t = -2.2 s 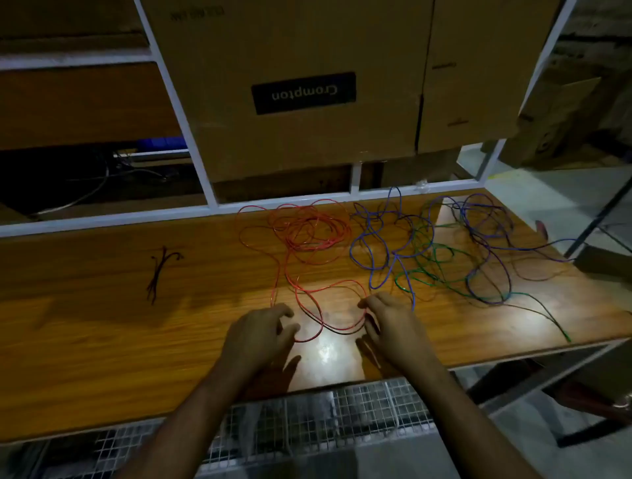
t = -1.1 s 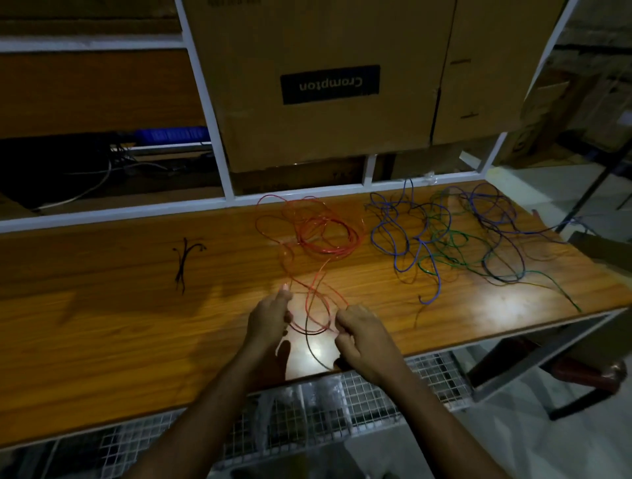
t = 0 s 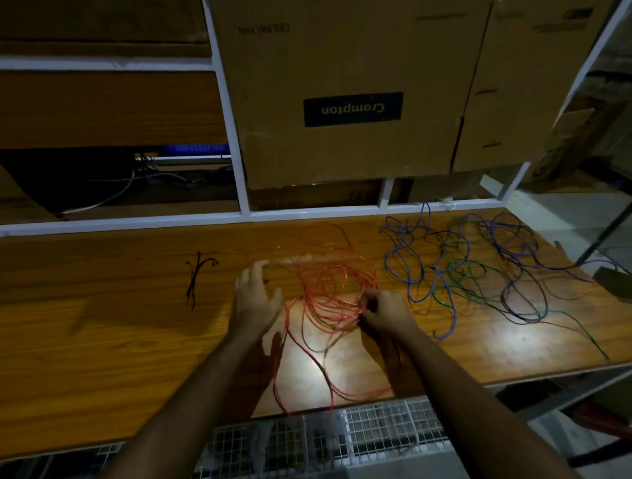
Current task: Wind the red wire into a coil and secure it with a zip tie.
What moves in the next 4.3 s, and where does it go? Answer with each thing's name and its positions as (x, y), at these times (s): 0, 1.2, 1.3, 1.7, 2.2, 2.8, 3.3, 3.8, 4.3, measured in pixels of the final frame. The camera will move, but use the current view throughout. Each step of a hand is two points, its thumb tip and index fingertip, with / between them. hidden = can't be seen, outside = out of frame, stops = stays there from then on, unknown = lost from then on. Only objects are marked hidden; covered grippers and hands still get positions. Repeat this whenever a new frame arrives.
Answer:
red wire: (331, 301) (347, 303) (347, 306) (353, 307) (350, 310) (353, 300) (340, 309) (323, 303) (349, 304)
left hand: (278, 288)/(267, 260) (270, 243)/(250, 269) (269, 284)/(250, 282) (331, 256)/(331, 254) (338, 252)/(342, 251) (366, 207)/(372, 208) (279, 162)/(297, 160) (271, 123)/(288, 130) (239, 42)/(273, 35)
right hand: (366, 312)/(363, 308) (383, 234)/(382, 241) (393, 251)/(392, 265) (379, 308)/(396, 330) (385, 326)/(384, 316) (368, 224)/(370, 198) (406, 152)/(393, 159) (353, 103)/(337, 118) (376, 147)/(366, 145)

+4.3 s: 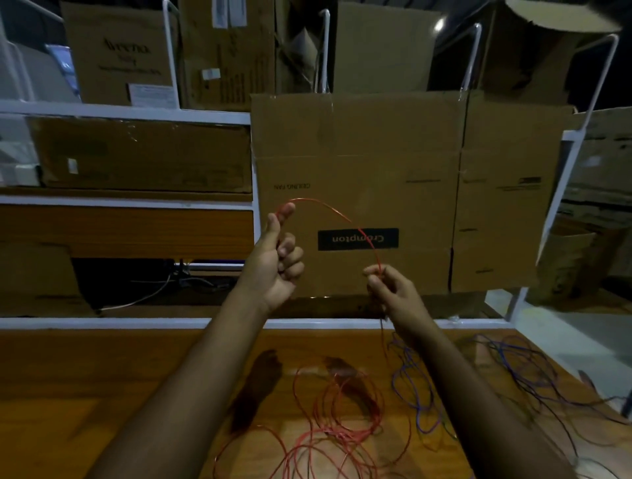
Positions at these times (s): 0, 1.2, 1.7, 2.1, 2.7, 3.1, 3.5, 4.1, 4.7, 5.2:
red wire: (344, 425) (361, 419) (335, 440) (317, 461) outside outside (311, 333) (323, 274) (335, 308) (328, 284)
left hand: (273, 214)/(295, 210) (331, 224)/(345, 239) (299, 238)/(301, 256) (289, 252)/(291, 270) (328, 271)/(337, 304) (303, 258)/(310, 288) (301, 250)/(308, 279) (282, 223)/(282, 246) (328, 260)/(344, 292) (294, 237)/(293, 260)
right hand: (370, 279)/(362, 276) (347, 234)/(353, 230) (330, 229)/(328, 247) (366, 274)/(350, 268) (450, 356)/(432, 377) (408, 430)/(407, 439) (345, 352)/(323, 346) (353, 310)/(353, 291) (356, 249)/(348, 248) (377, 244)/(372, 299)

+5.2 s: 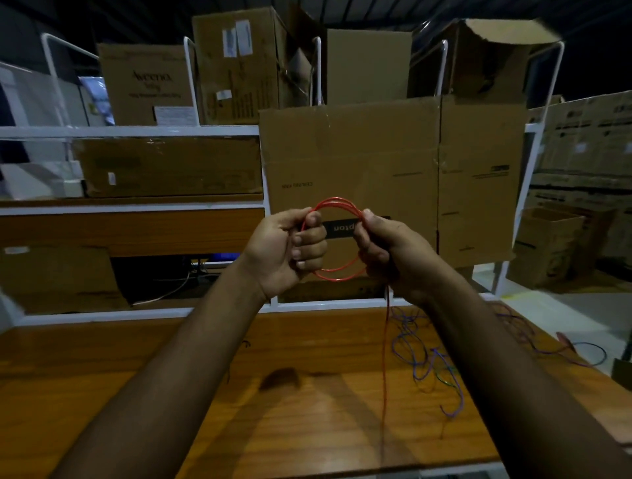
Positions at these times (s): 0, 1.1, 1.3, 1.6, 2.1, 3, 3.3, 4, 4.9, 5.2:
red wire: (334, 239) (315, 223) (313, 227) (317, 243) (336, 253) (320, 225) (319, 224) (326, 239) (303, 235) (285, 220)
left hand: (310, 212)/(311, 224) (279, 193)/(283, 208) (282, 199)/(285, 213) (297, 212)/(301, 226) (324, 214)/(331, 231) (289, 190)/(294, 207) (290, 190)/(296, 206) (314, 205)/(324, 221) (275, 198)/(268, 217) (250, 188)/(246, 207)
right hand: (363, 213)/(361, 245) (360, 329)/(346, 325) (372, 306)/(372, 313) (348, 289)/(321, 281) (336, 213)/(334, 205) (375, 308)/(364, 290) (352, 305)/(340, 298) (321, 228)/(333, 223) (398, 244)/(404, 266) (409, 283)/(396, 279)

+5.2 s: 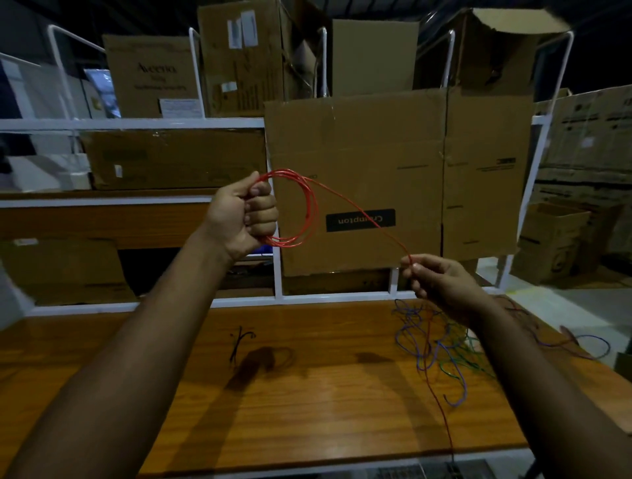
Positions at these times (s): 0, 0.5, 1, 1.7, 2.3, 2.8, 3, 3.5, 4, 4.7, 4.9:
red wire: (292, 208) (316, 228) (323, 238) (306, 214) (332, 241) (290, 214) (304, 215) (304, 217) (313, 222) (305, 224) (306, 226)
left hand: (258, 176)/(255, 194) (296, 195)/(297, 214) (304, 195)/(303, 219) (275, 183)/(280, 201) (313, 199)/(321, 223) (253, 181)/(253, 201) (270, 185)/(272, 203) (267, 189)/(277, 207) (278, 191)/(285, 209) (271, 198)/(281, 212) (273, 198)/(283, 212)
right hand: (415, 271)/(401, 268) (344, 241)/(325, 236) (340, 193)/(353, 225) (363, 265)/(360, 274) (329, 192)/(339, 189) (394, 290)/(378, 289) (375, 284)/(364, 270) (354, 275)/(334, 250) (404, 234)/(403, 247) (351, 247)/(349, 241) (382, 228)/(378, 225)

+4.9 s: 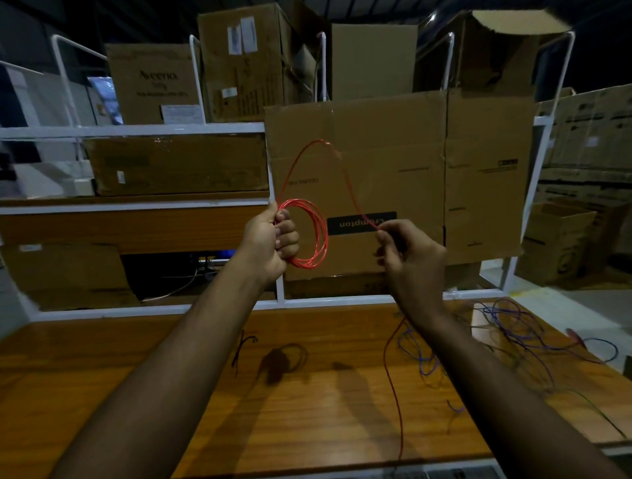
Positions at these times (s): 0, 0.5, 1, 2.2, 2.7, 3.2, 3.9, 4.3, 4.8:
red wire: (305, 231) (307, 231) (332, 264) (305, 213) (316, 230) (314, 234) (320, 243) (320, 233) (310, 235)
left hand: (272, 204)/(282, 218) (275, 200)/(286, 215) (314, 211)/(328, 229) (267, 177)/(270, 199) (293, 197)/(299, 219) (278, 201)/(285, 220) (293, 209)/(299, 226) (283, 201)/(291, 218) (274, 203)/(283, 219)
right hand: (381, 233)/(378, 230) (367, 261)/(367, 268) (318, 221)/(313, 193) (381, 315)/(379, 313) (319, 275)/(306, 280) (381, 297)/(383, 302) (372, 224)/(366, 200) (360, 288)/(365, 292) (349, 263)/(346, 225)

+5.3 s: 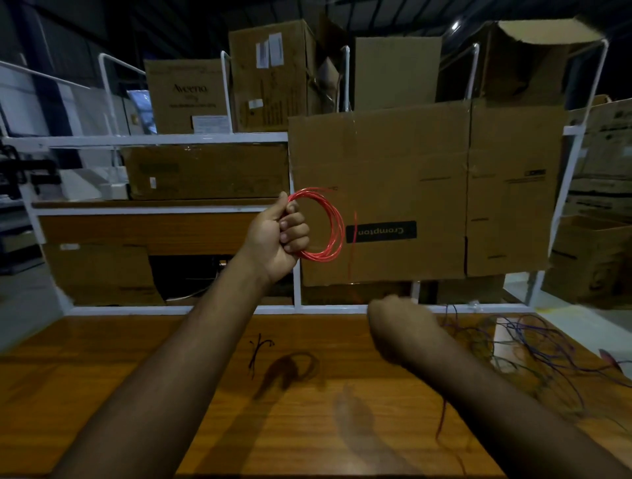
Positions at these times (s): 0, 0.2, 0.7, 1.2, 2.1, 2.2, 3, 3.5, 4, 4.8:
red wire: (320, 225) (327, 238) (317, 237) (321, 232) (337, 252) (336, 252) (315, 229) (304, 239) (302, 236) (355, 256)
left hand: (284, 197)/(292, 211) (293, 205)/(302, 220) (285, 206)/(294, 221) (284, 203)/(295, 218) (317, 211)/(319, 230) (316, 210)/(318, 229) (279, 195)/(280, 214) (274, 205)/(278, 224) (273, 208)/(277, 223) (336, 215)/(338, 236)
right hand: (378, 329)/(374, 323) (325, 348)/(329, 360) (370, 220)/(375, 208) (393, 256)/(390, 261) (333, 218)/(342, 221) (343, 218)/(347, 237) (379, 311)/(379, 312) (338, 320)/(316, 295) (314, 309)/(318, 315) (358, 236)/(356, 234)

